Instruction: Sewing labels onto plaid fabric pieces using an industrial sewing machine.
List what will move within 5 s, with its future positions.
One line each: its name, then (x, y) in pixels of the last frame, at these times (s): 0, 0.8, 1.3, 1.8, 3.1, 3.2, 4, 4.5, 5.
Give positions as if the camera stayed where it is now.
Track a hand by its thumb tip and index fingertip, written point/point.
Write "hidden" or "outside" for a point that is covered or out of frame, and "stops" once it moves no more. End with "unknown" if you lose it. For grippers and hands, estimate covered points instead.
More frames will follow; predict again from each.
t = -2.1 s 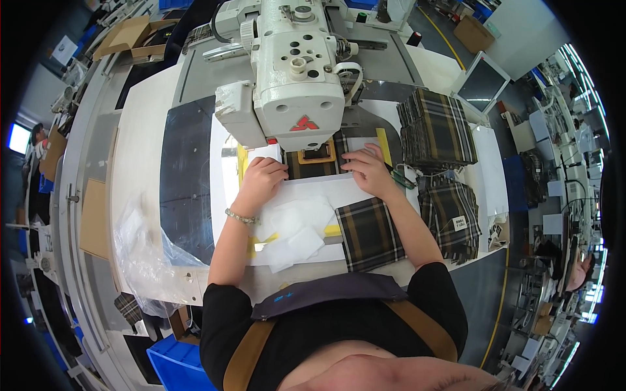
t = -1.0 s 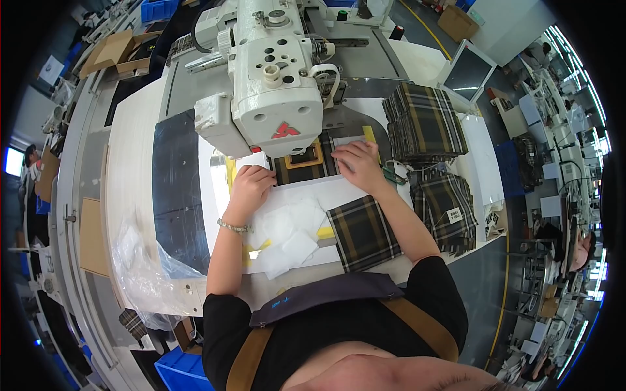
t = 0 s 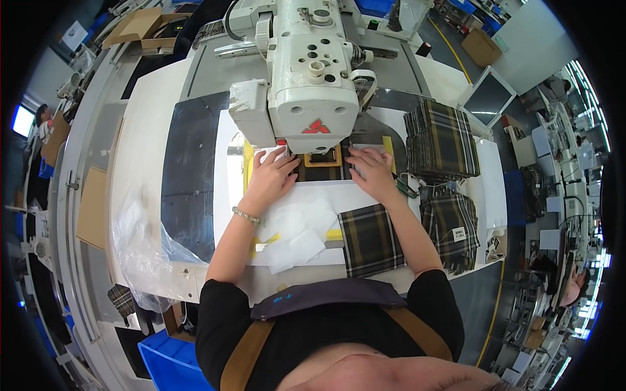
left hand: (294, 176)/(298, 162) (294, 177)/(293, 163) (295, 178)/(295, 165) (294, 178)/(296, 160) (298, 177)/(296, 162) (298, 177)/(296, 162) (291, 179)/(298, 170) (290, 179)/(298, 172) (299, 186)/(299, 183)
right hand: (352, 173)/(350, 160) (351, 171)/(350, 156) (351, 171)/(348, 158) (352, 171)/(350, 157) (349, 175)/(352, 161) (348, 175)/(351, 161) (352, 175)/(349, 168) (348, 178)/(347, 173) (346, 183)/(347, 179)

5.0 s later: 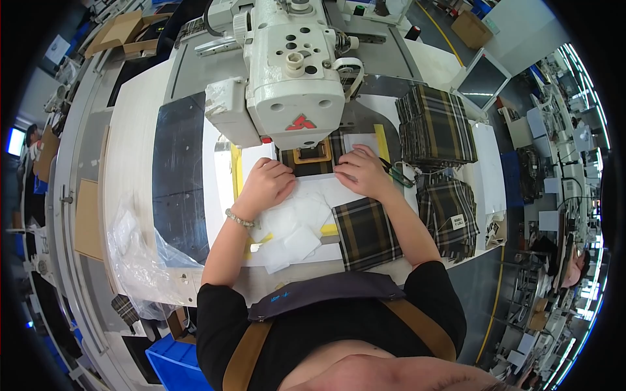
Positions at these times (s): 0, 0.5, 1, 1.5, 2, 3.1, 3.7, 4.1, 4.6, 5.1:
white brand label: hidden hidden hidden (451, 160) (454, 164) (300, 179) (301, 182) (294, 181) (292, 174) (293, 176)
left hand: (290, 183)/(291, 179) (286, 178)/(284, 177) (279, 175)/(277, 173) (278, 175)/(277, 174) (285, 178)/(284, 177) (291, 184)/(296, 167) (298, 189)/(296, 184) (293, 186)/(288, 181) (283, 177)/(284, 173) (282, 179)/(286, 175)
right hand: (339, 175)/(340, 171) (340, 170)/(342, 168) (425, 183)/(428, 183) (448, 166)/(455, 156) (458, 164)/(461, 162) (305, 187)/(312, 174) (301, 186)/(303, 175) (300, 185)/(302, 181) (302, 176)/(300, 170) (302, 180)/(299, 174)

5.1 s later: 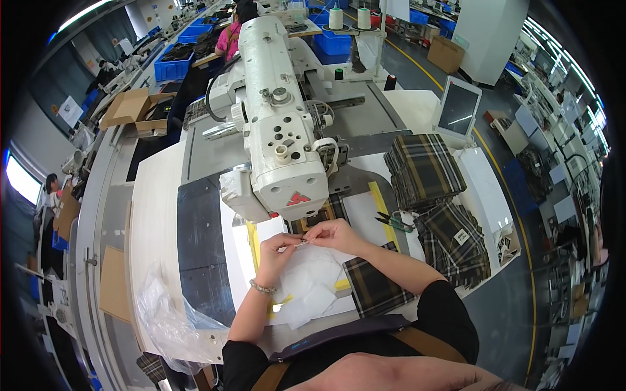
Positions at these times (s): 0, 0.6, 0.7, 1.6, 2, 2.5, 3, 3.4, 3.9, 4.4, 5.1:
white brand label: (303, 241) (315, 228) (315, 228) (312, 222) stops
left hand: (295, 246)/(298, 242) (311, 241)/(313, 237) (309, 241)/(313, 236) (311, 241)/(315, 234) (310, 242)/(314, 234) (310, 242)/(314, 233) (312, 241)/(314, 232) (313, 240)/(316, 227) stops
right hand: (312, 244)/(308, 239) (324, 235)/(322, 230) (325, 234)/(322, 229) (322, 227)/(318, 223) (322, 225)/(319, 222) (322, 225)/(319, 222) (321, 225)/(318, 223) (322, 226)/(318, 223) (324, 226)/(321, 223) (324, 233)/(328, 229) (323, 232)/(326, 226)

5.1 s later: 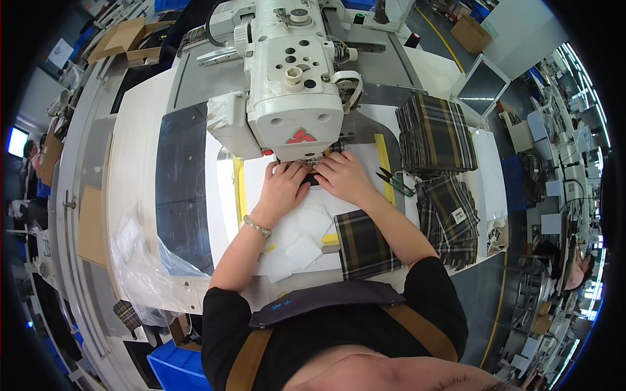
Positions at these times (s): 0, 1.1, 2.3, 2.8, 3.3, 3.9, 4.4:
left hand: (306, 185)/(309, 168) (304, 188)/(294, 159) stops
right hand: (317, 178)/(321, 172) (316, 179)/(308, 168) (312, 176)/(306, 161) (312, 176)/(305, 161) (315, 175)/(309, 166) stops

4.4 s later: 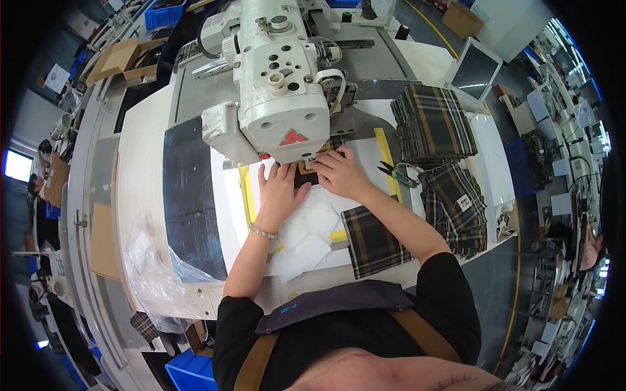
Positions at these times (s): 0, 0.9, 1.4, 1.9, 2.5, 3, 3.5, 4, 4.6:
white brand label: (310, 163) (308, 160) (307, 158) (299, 165) (299, 165) (298, 168) (299, 168) (302, 168) (306, 169)
left hand: (308, 185)/(293, 161) (300, 179)/(290, 161) (299, 179)/(289, 161) (285, 184)/(278, 165) (280, 177)/(276, 164) (284, 180)/(279, 169) (287, 183)/(287, 174) (294, 184)/(296, 174) (301, 181)/(307, 172)

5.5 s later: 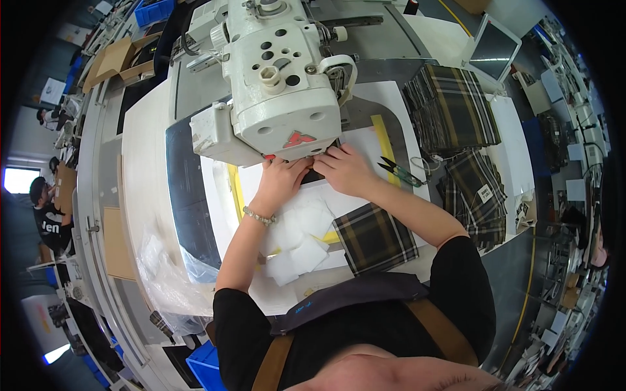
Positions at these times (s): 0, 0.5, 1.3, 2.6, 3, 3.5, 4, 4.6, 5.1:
plaid fabric piece: (312, 174) (312, 174) (312, 174) (312, 174) (312, 174) (329, 160) stops
left hand: (304, 172)/(309, 162) (301, 169)/(306, 158) (299, 168)/(306, 157) (290, 160)/(300, 148) (278, 178)/(285, 164) (290, 181)/(301, 173) (288, 180)/(300, 177) (300, 178)/(301, 176) (303, 168)/(304, 165)
right hand: (326, 170)/(318, 166) (321, 170)/(315, 166) (320, 168)/(315, 165) (330, 169)/(330, 167) (379, 166)/(377, 166) (371, 177)/(368, 176) (374, 172)/(371, 172) (370, 173)/(366, 169) (352, 164)/(356, 154)

